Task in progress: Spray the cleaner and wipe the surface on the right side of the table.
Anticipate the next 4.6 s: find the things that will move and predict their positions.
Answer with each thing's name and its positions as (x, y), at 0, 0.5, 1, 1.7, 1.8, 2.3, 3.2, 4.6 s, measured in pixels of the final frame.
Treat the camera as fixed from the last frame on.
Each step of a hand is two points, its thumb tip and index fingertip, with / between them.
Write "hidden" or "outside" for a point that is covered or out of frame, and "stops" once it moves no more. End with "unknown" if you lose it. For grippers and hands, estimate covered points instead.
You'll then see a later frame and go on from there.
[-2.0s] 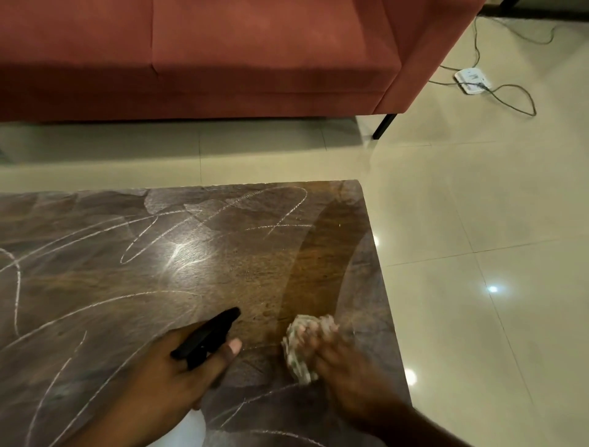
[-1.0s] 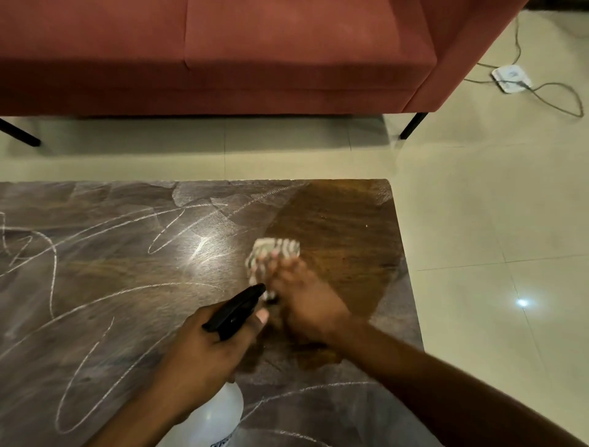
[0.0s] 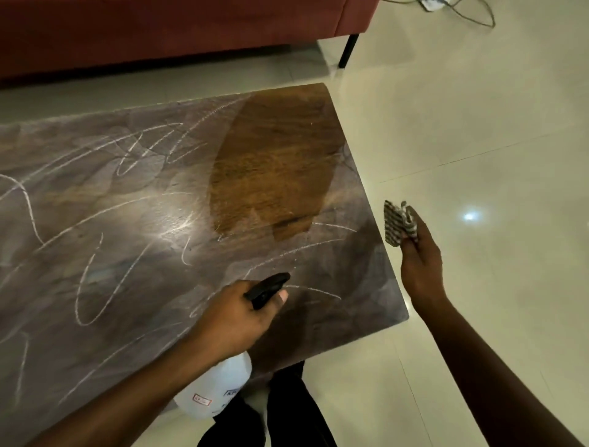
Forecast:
white spray bottle with black nozzle: (230, 354) (255, 420) (299, 360) (240, 369) (222, 382) (233, 407) (239, 371) outside
green and white checked cloth: (399, 223) (397, 219) (408, 238) (337, 169) (346, 211) (352, 192) (334, 150) (281, 320)
left hand: (284, 291)/(271, 304) (307, 356)/(291, 369) (336, 297)/(319, 321) (283, 304)/(273, 300) (269, 316)/(260, 310) (280, 337)/(276, 329) (274, 303)/(270, 296) (148, 420)/(142, 408)
right hand: (404, 237)/(404, 209) (414, 233)/(414, 204) (420, 250)/(422, 222) (344, 191)/(328, 168) (357, 233)/(338, 211) (361, 208)/(341, 185) (345, 169)/(329, 149) (281, 354)/(273, 315)

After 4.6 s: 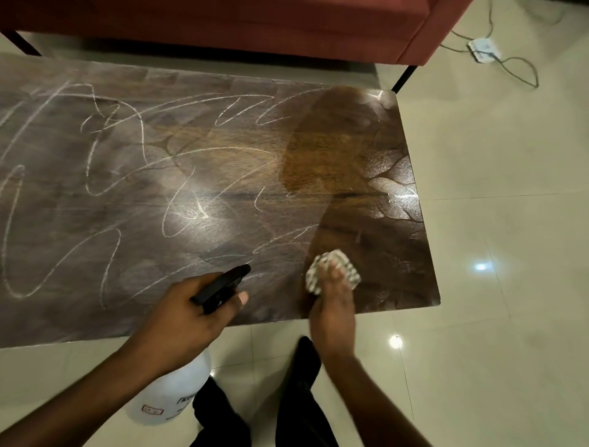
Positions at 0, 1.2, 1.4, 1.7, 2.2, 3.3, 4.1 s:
white spray bottle with black nozzle: (184, 355) (150, 301) (167, 272) (204, 220) (226, 151) (124, 131) (130, 159)
green and white checked cloth: (332, 272) (323, 230) (252, 286) (350, 176) (364, 134) (274, 111) (312, 93)
left hand: (245, 294)/(243, 283) (206, 243)/(202, 241) (225, 216)/(224, 213) (250, 168)/(246, 173) (258, 102)/(253, 112) (161, 97)/(157, 73) (159, 111)/(159, 112)
right hand: (327, 302)/(326, 266) (318, 253)/(318, 224) (254, 319)/(236, 295) (350, 196)/(345, 167) (370, 147)/(374, 125) (290, 119)/(281, 100) (307, 103)/(304, 87)

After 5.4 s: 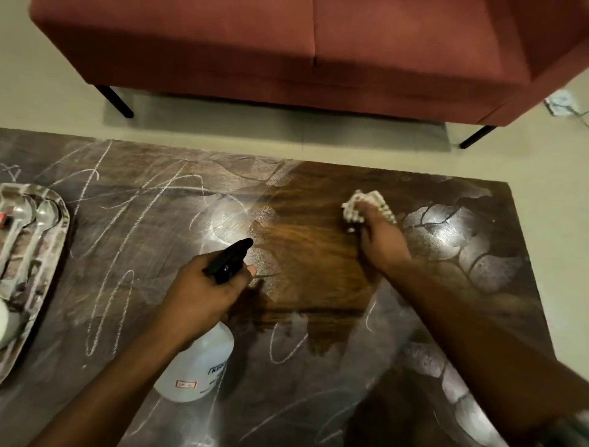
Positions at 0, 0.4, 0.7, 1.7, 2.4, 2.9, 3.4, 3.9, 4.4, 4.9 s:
white spray bottle with black nozzle: (204, 328) (246, 446) outside outside outside outside outside outside outside outside
green and white checked cloth: (366, 210) (485, 307) (495, 362) (493, 393) outside (411, 305) outside (385, 279) outside (289, 442)
left hand: (250, 266)/(245, 266) (310, 373)/(300, 369) outside outside (307, 433)/(299, 424) (268, 425)/(262, 421) (239, 412)/(235, 415) (217, 417)/(212, 415) outside outside
right hand: (365, 226)/(357, 203) (492, 317)/(490, 290) (505, 377)/(509, 346) (453, 405)/(458, 372) outside/(484, 432) (420, 326)/(414, 296) outside (369, 310)/(362, 281) outside outside

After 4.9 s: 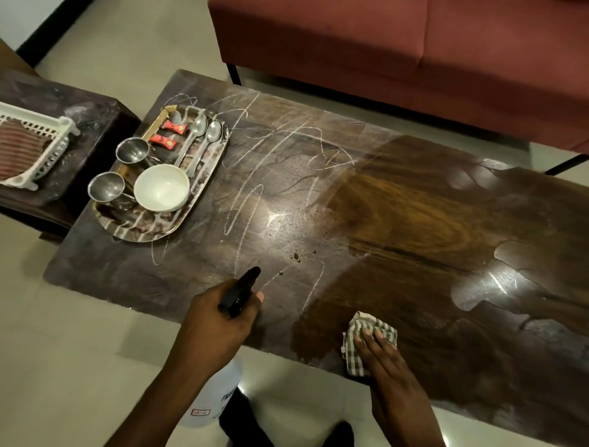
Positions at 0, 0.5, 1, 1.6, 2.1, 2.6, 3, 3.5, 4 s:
white spray bottle with black nozzle: (217, 355) (158, 403) outside (121, 373) (102, 361) (123, 339) (119, 303) (133, 304) (150, 332)
green and white checked cloth: (368, 343) (350, 343) (322, 333) (214, 325) (278, 248) (354, 198) (197, 271) (291, 223) (364, 309)
left hand: (258, 292)/(254, 296) (216, 340)/(217, 319) (193, 381)/(192, 372) (176, 312)/(169, 309) (157, 304)/(150, 301) (177, 289)/(170, 289) (177, 257)/(170, 253) (188, 258)/(182, 252) (209, 289)/(201, 286)
right hand: (386, 391)/(360, 343) (349, 381)/(338, 342) (343, 360)/(323, 323) (238, 350)/(215, 320) (271, 275)/(273, 248) (349, 215)/(351, 194) (183, 322)/(171, 299) (287, 251)/(291, 221) (366, 349)/(374, 314)

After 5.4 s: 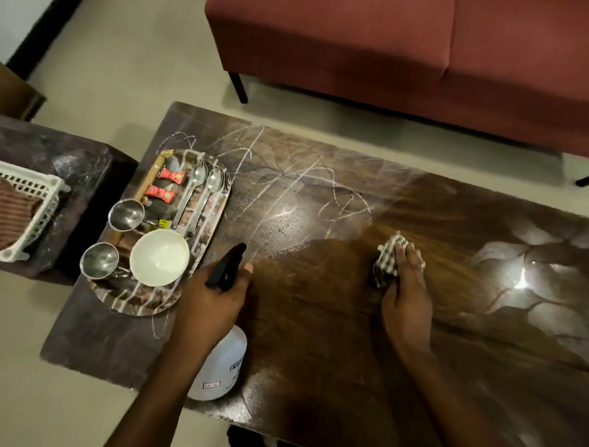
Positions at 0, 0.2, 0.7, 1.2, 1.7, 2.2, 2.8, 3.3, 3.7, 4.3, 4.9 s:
white spray bottle with black nozzle: (219, 330) (228, 318) (295, 258) (284, 259) (245, 250) (229, 256) (214, 264) (192, 276) (188, 271) (161, 311) (119, 390)
green and white checked cloth: (397, 259) (389, 229) (348, 273) (469, 203) (302, 246) (303, 269) (312, 195) (314, 141) (265, 259) (286, 241) (230, 323)
left hand: (249, 266)/(242, 281) (259, 254)/(255, 259) (342, 205)/(325, 216) (327, 212)/(314, 219) (283, 204)/(275, 207) (266, 207)/(260, 197) (246, 215)/(242, 214) (223, 223)/(217, 224) (218, 216)/(212, 215) (183, 256)/(177, 255) (108, 362)/(123, 352)
right hand: (397, 286)/(402, 246) (391, 254)/(393, 217) (348, 304)/(335, 268) (452, 205)/(455, 186) (307, 266)/(290, 247) (299, 285)/(290, 283) (294, 225)/(285, 202) (308, 152)/(298, 135) (277, 281)/(255, 265) (278, 269)/(266, 241) (211, 359)/(208, 333)

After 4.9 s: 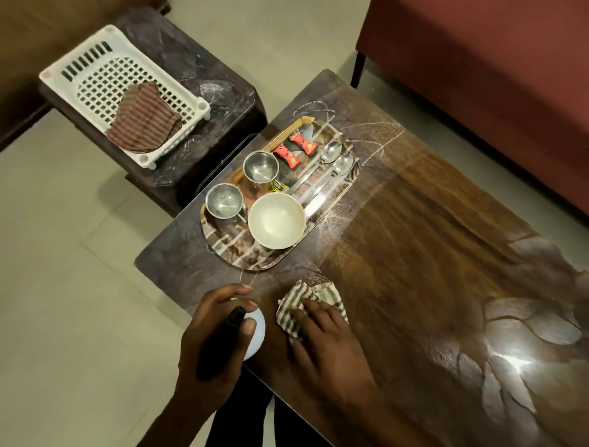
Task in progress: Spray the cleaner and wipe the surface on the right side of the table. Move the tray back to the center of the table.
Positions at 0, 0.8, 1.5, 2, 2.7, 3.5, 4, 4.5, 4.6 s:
white spray bottle with black nozzle: (232, 336) (233, 319) stops
patterned tray with cups, bowl, spoons and candies: (278, 194) (278, 194) (281, 194) (321, 184) outside outside (516, 341) (486, 332) (485, 333)
left hand: (245, 312)/(252, 305) (187, 270)/(183, 254) (220, 243)/(214, 232) (213, 212)/(220, 187) outside (506, 304)/(533, 293) (435, 279)/(441, 264) (419, 274)/(426, 262) (419, 274)/(423, 260)
right hand: (295, 337)/(294, 310) (347, 134)/(349, 124) (345, 139)/(343, 137) (429, 160)/(432, 152) outside outside outside (564, 397)/(562, 391) (562, 395)/(560, 389)

